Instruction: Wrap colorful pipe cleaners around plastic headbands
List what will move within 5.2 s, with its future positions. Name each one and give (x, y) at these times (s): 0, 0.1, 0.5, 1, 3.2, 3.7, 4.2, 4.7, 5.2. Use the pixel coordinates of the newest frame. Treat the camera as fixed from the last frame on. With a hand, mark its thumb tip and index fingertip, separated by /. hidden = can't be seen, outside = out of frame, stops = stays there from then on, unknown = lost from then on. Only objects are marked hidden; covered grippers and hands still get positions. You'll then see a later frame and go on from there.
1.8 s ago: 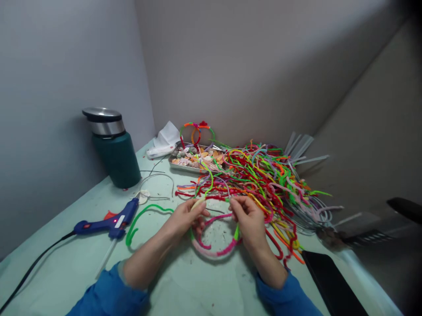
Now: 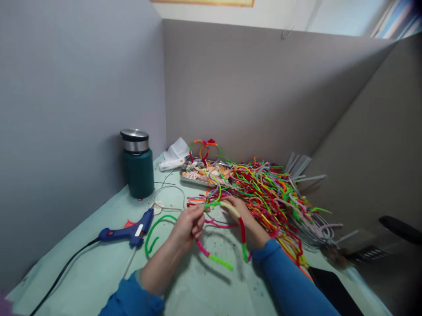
multicolored wrapped headband: (211, 205) (215, 212) (227, 238) (224, 239) (218, 248) (216, 252) (211, 246) (216, 249) (222, 240)
pink pipe cleaner: (228, 226) (228, 226) (223, 228) (219, 214) (240, 227) stops
left hand: (206, 207)/(205, 214) (211, 212)/(208, 220) (227, 236)/(226, 245) (227, 235)/(226, 244) unknown

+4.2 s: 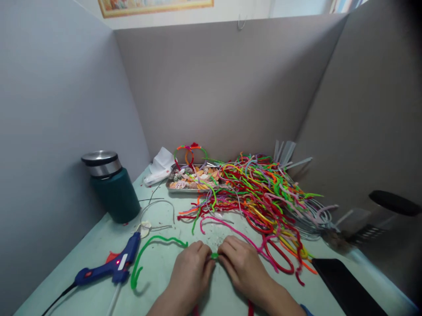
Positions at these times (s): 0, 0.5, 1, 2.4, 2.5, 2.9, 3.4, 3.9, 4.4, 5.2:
multicolored wrapped headband: (214, 255) (219, 258) (223, 248) (217, 244) (219, 243) (218, 245) (218, 249) (219, 250) (219, 255) (215, 262)
red pipe cleaner: hidden hidden hidden hidden hidden hidden hidden (290, 230) (310, 213) (258, 170)
left hand: (209, 258)/(212, 263) (211, 261)/(216, 266) (212, 253)/(215, 257) (215, 241)/(215, 258) (209, 235)/(216, 253) (212, 242)/(215, 253) (217, 244)/(218, 258) (210, 239)/(216, 252) (212, 255)/(217, 258) (211, 254)/(216, 256)
right hand: (224, 256)/(221, 260) (222, 259)/(220, 264) (231, 244)/(230, 255) (223, 249)/(224, 255) (224, 247)/(225, 255) (225, 246)/(226, 257) (224, 250)/(226, 263) (286, 226)/(292, 222) (324, 216)/(322, 213) (268, 178)/(260, 170)

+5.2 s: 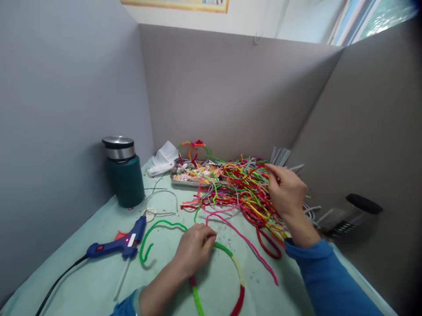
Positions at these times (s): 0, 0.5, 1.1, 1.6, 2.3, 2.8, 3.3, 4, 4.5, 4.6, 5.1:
red pipe cleaner: (260, 167) (224, 219) (215, 197) (201, 216) (206, 222) (211, 224) (246, 178) hidden hidden hidden hidden
red pipe cleaner: hidden hidden hidden hidden hidden hidden hidden hidden (230, 202) (228, 200) (227, 184)
left hand: (213, 236)/(217, 238) (211, 235)/(215, 239) (208, 221)/(211, 220) (196, 208)/(198, 212) (206, 216)/(206, 209) (203, 211)/(204, 208) (208, 219)/(208, 220) (210, 222)/(210, 227) stops
right hand: (268, 174)/(261, 167) (232, 225)/(233, 228) (220, 202)/(216, 198) (206, 223)/(203, 218) (209, 228)/(209, 235) (214, 225)/(218, 232) (250, 172)/(247, 174) (235, 200)/(233, 200) (232, 199)/(228, 200) (228, 202)/(225, 202) (227, 177)/(231, 182)

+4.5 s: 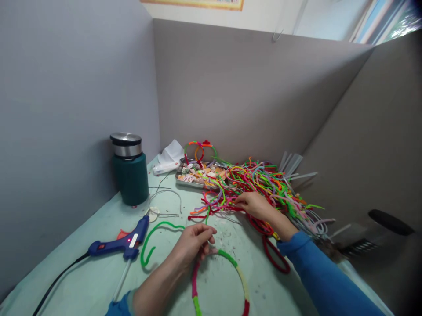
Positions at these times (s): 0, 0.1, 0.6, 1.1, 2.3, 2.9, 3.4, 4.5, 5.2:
red pipe cleaner: (235, 208) (234, 206) (234, 189) (234, 206) (213, 229) (217, 227) (219, 227) (219, 225) (230, 217)
left hand: (216, 229)/(214, 234) (216, 229)/(214, 234) (217, 229)/(215, 234) (215, 228)/(215, 229) (193, 208)/(193, 211) (190, 206)/(191, 206) (213, 228)/(219, 218) (205, 225)/(210, 228) (207, 226)/(211, 223)
right hand: (239, 205)/(233, 205) (234, 207)/(230, 207) (235, 182)/(238, 187) (232, 201)/(242, 210) (229, 239)/(232, 245) (240, 231)/(236, 232) (226, 227)/(223, 228) (228, 225)/(232, 233) (265, 211)/(267, 223)

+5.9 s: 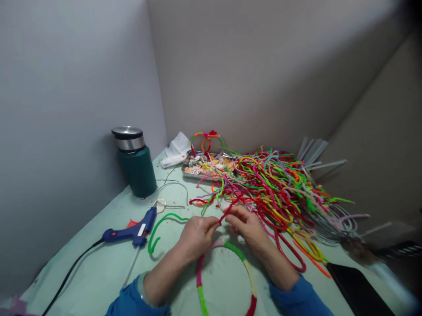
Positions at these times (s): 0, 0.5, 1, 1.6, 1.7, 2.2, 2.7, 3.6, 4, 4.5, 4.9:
red pipe cleaner: (228, 210) (236, 211) (238, 212) (238, 212) (238, 212) (240, 207) (238, 209) (237, 206) (236, 210) (243, 210) (232, 213)
left hand: (217, 224)/(217, 235) (217, 225)/(222, 226) (219, 217)/(215, 225) (218, 215)/(218, 222) (218, 215)/(218, 221) (220, 217)/(221, 223) (221, 218)/(220, 222) (223, 218)/(222, 224) (219, 216)/(217, 222) (224, 224)/(220, 230) (224, 229)/(221, 235)
right hand: (227, 216)/(226, 214) (230, 212)/(230, 222) (226, 217)/(226, 223) (224, 217)/(223, 223) (223, 218)/(222, 223) (222, 219)/(222, 225) (223, 219)/(224, 226) (223, 218)/(224, 228) (220, 222)/(220, 227) (224, 222)/(224, 228) (224, 224)/(224, 229)

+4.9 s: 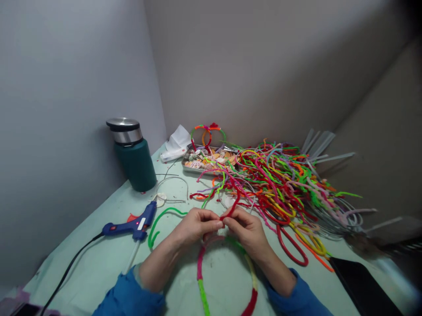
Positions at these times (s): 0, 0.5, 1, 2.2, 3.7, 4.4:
red pipe cleaner: (233, 207) (227, 204) (220, 214) (219, 211) (214, 206) (214, 207)
left hand: (224, 224)/(222, 229) (223, 219)/(218, 224) (220, 219)/(218, 223) (220, 214)/(224, 216) (216, 208)/(210, 217) (215, 206)/(212, 218)
right hand: (225, 218)/(225, 223) (231, 215)/(227, 211) (228, 217)/(223, 214) (227, 213)/(222, 213) (222, 217)/(217, 213) (221, 216)/(216, 216)

